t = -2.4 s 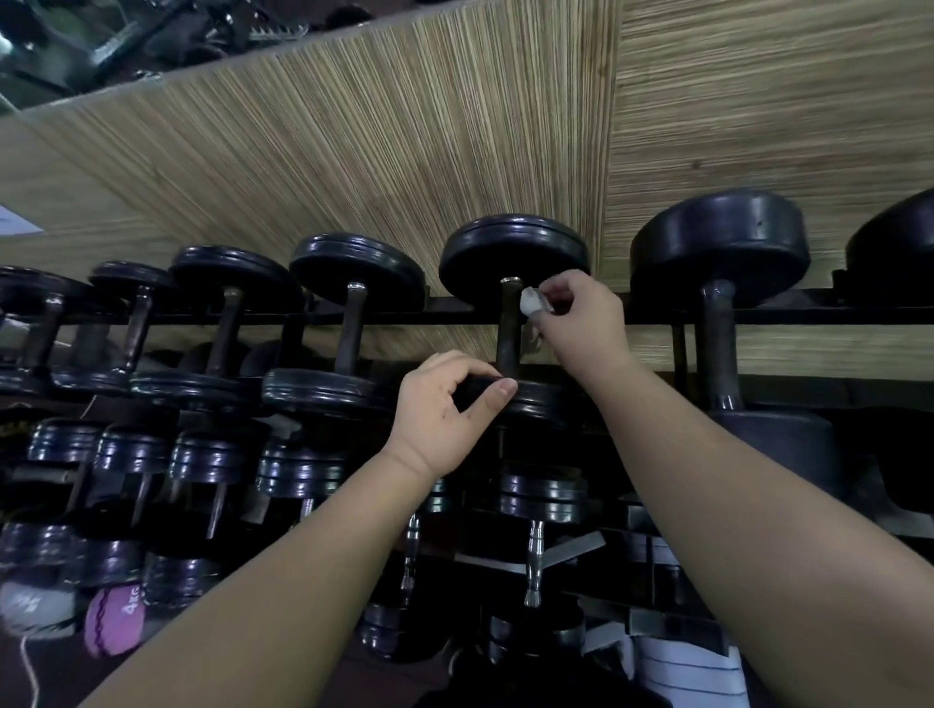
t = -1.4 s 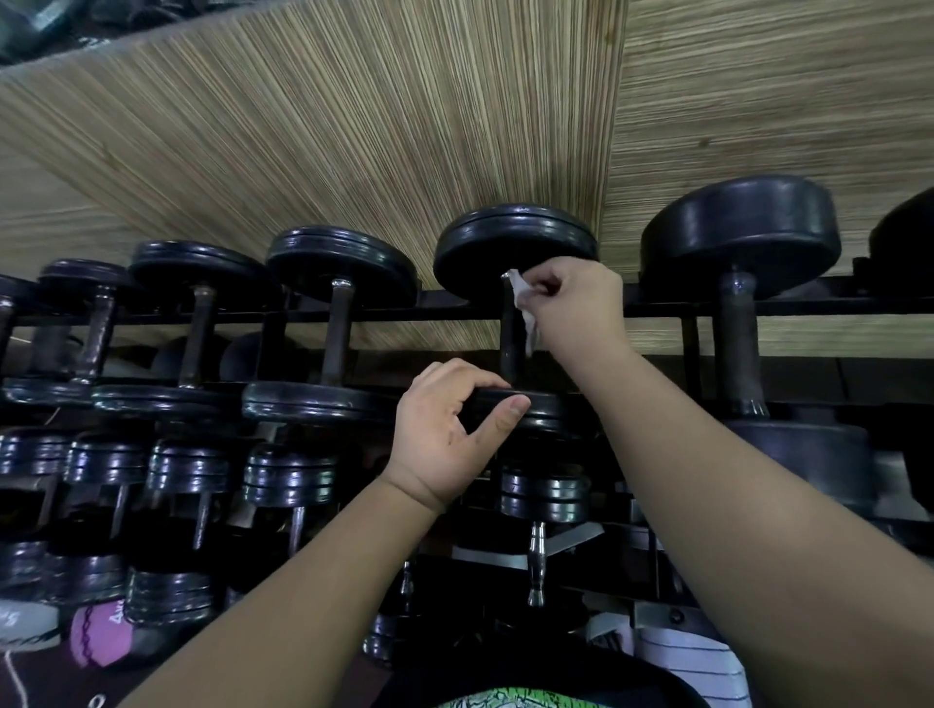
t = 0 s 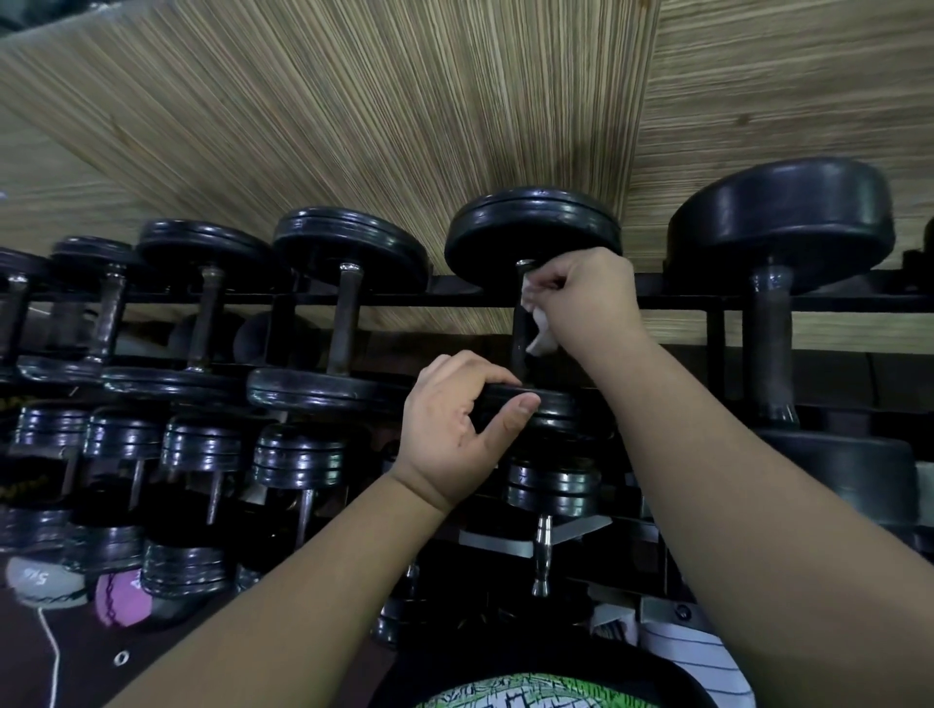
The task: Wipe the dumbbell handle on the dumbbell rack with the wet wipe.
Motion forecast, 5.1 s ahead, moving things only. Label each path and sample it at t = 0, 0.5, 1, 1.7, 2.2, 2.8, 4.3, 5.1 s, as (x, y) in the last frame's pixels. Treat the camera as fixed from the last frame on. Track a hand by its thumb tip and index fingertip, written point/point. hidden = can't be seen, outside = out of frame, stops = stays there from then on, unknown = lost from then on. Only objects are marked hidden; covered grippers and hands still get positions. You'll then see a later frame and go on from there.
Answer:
white wet wipe: (537, 321) (539, 357) (909, 383) (933, 368) (801, 306) (790, 365) (790, 321) (786, 391)
left hand: (525, 389)/(517, 388) (529, 389)/(522, 391) (696, 375)/(690, 368) (866, 445)/(830, 439) (842, 437)/(801, 426) (836, 439)/(795, 425) (829, 438)/(790, 427) (842, 452)/(796, 428)
right hand: (517, 317)/(519, 293) (542, 354)/(542, 353) (930, 323)/outside outside (820, 303)/(816, 279) (804, 370)/(799, 353) (793, 324)/(791, 323) (790, 381)/(807, 386)

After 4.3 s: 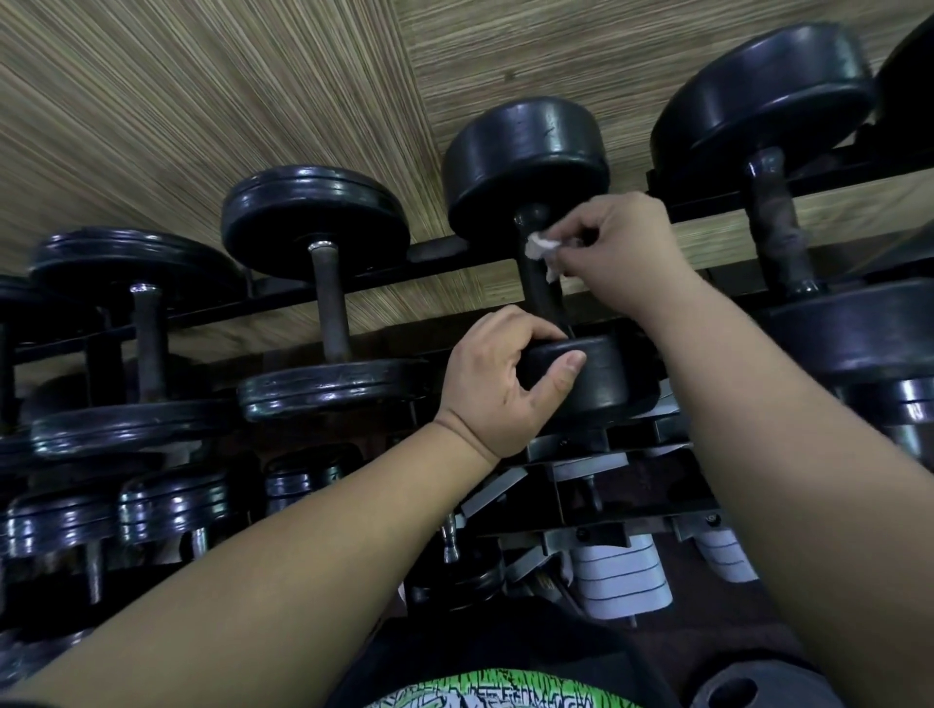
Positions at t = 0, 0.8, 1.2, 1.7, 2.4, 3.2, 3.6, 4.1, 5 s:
white wet wipe: (544, 251) (542, 313) (511, 230) (411, 229) (521, 261) (533, 235) (527, 259) (537, 264) (518, 254)
left hand: (569, 344)/(555, 344) (579, 354)/(556, 343) (516, 295)/(497, 266) (413, 268)/(404, 253) (521, 239)/(509, 266) (528, 245)/(539, 237) (521, 256)/(530, 258) (534, 265)/(537, 267) (524, 247)/(514, 247)
right hand: (546, 253)/(547, 252) (543, 303)/(554, 304) (525, 245)/(533, 242) (477, 286)/(472, 272) (531, 330)/(564, 325) (542, 331)/(571, 333) (547, 334)/(571, 337) (550, 335)/(567, 337) (568, 344)/(564, 335)

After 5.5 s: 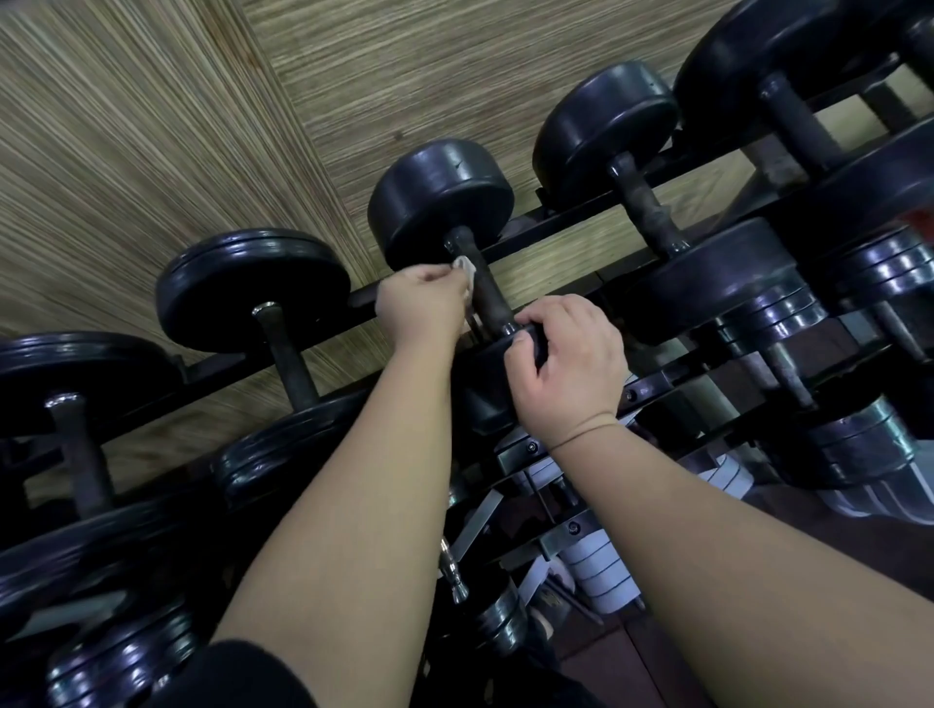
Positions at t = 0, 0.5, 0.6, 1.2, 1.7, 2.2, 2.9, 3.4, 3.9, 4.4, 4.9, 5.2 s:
white wet wipe: (466, 273) (487, 297) (490, 303) (557, 402) (733, 448) (723, 292) (634, 222) (634, 166) (631, 165) (641, 166) (651, 203) (629, 177)
left hand: (464, 267)/(464, 273) (493, 295)/(482, 304) (498, 306)/(491, 313) (543, 388)/(543, 385) (735, 428)/(721, 423) (718, 276)/(717, 270) (641, 225)/(627, 207) (630, 160)/(638, 165) (629, 177)/(632, 191) (639, 167)/(629, 175) (638, 205)/(650, 207) (620, 185)/(620, 187)
right hand: (522, 332)/(519, 327) (522, 333)/(518, 328) (522, 334)/(514, 330) (690, 511)/(684, 490) outside (897, 368)/(894, 341) (710, 247)/(722, 236) (715, 240)/(717, 232) (717, 238)/(722, 232) (727, 233)/(726, 231) (719, 240)/(718, 231) (718, 237)/(717, 233)

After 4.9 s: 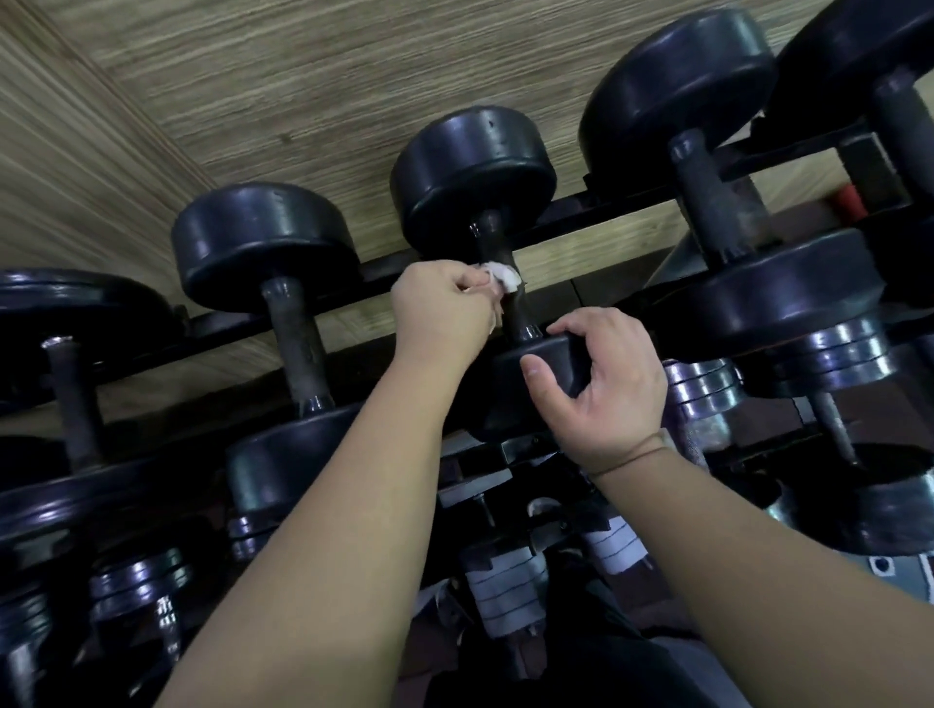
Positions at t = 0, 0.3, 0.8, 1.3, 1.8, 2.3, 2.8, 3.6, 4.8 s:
white wet wipe: (499, 279) (484, 242) (480, 238) (480, 241) (470, 253) (490, 317) (481, 200) (515, 249) (504, 243)
left hand: (486, 278)/(494, 285) (473, 251)/(473, 252) (473, 243)/(476, 239) (476, 237)/(469, 235) (469, 254)/(467, 252) (478, 324)/(489, 316) (457, 216)/(457, 187) (512, 341)/(518, 347) (532, 351)/(504, 353)
right hand: (532, 353)/(554, 330) (531, 348)/(553, 332) (525, 354)/(550, 333) (526, 356)/(549, 332) (525, 356)/(547, 333) (525, 364)/(544, 337) (493, 178)/(494, 162) (510, 241)/(508, 236) (511, 251)/(506, 242)

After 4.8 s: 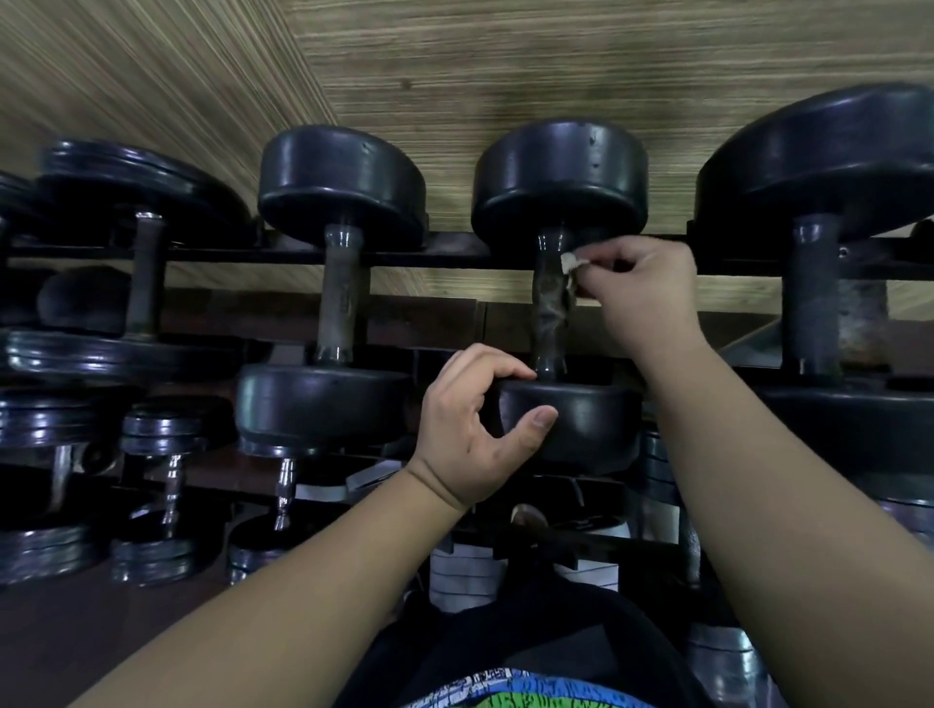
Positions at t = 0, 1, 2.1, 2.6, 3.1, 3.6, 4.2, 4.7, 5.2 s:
white wet wipe: (571, 266) (569, 272) (655, 373) outside outside outside (898, 302) (847, 254) (851, 317)
left hand: (545, 390)/(524, 376) (542, 390)/(521, 377) (519, 412)/(500, 372) (586, 557)/(584, 521) (865, 520)/(843, 438) outside outside/(885, 384) outside/(868, 381) (927, 411)/(868, 376)
right hand: (575, 276)/(573, 265) (574, 275)/(574, 266) (661, 369)/(666, 373) outside/(848, 703) outside outside (900, 300)/(923, 273) (841, 266)/(852, 221) (844, 310)/(857, 300)

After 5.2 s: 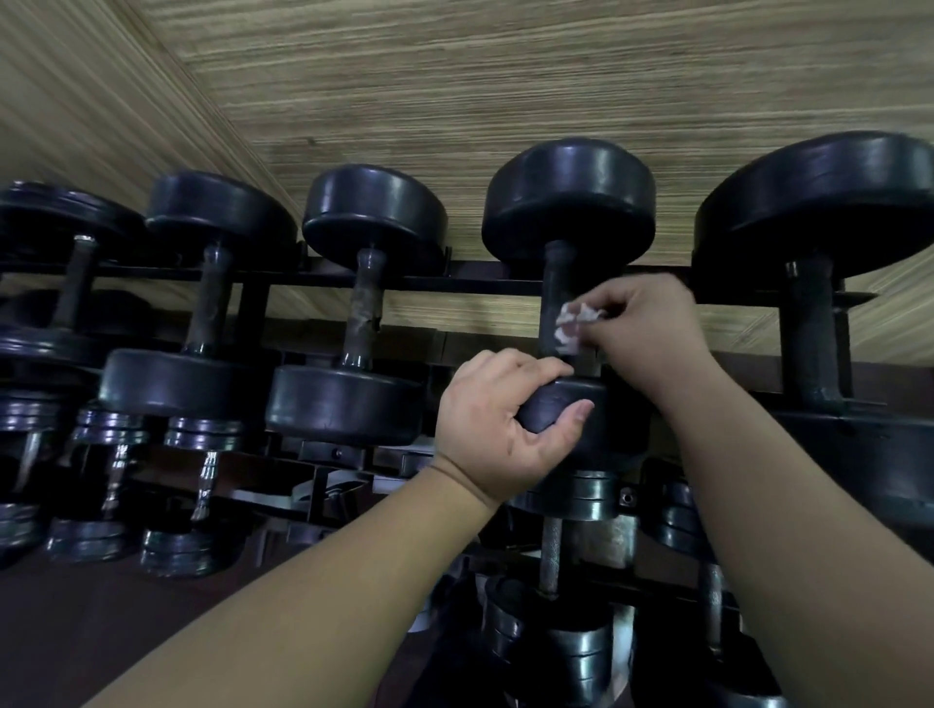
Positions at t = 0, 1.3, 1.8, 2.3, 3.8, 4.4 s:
white wet wipe: (574, 324) (575, 299) (577, 282) (641, 319) (533, 287) (545, 272)
left hand: (575, 394)/(560, 369) (570, 393)/(559, 369) (569, 394)/(559, 370) (587, 400)/(568, 384) (534, 285)/(523, 272) (549, 267)/(545, 252)
right hand: (571, 319)/(572, 309) (576, 303)/(578, 292) (572, 297)/(576, 291) (641, 323)/(660, 320) (554, 377)/(564, 372) (567, 384)/(569, 371)

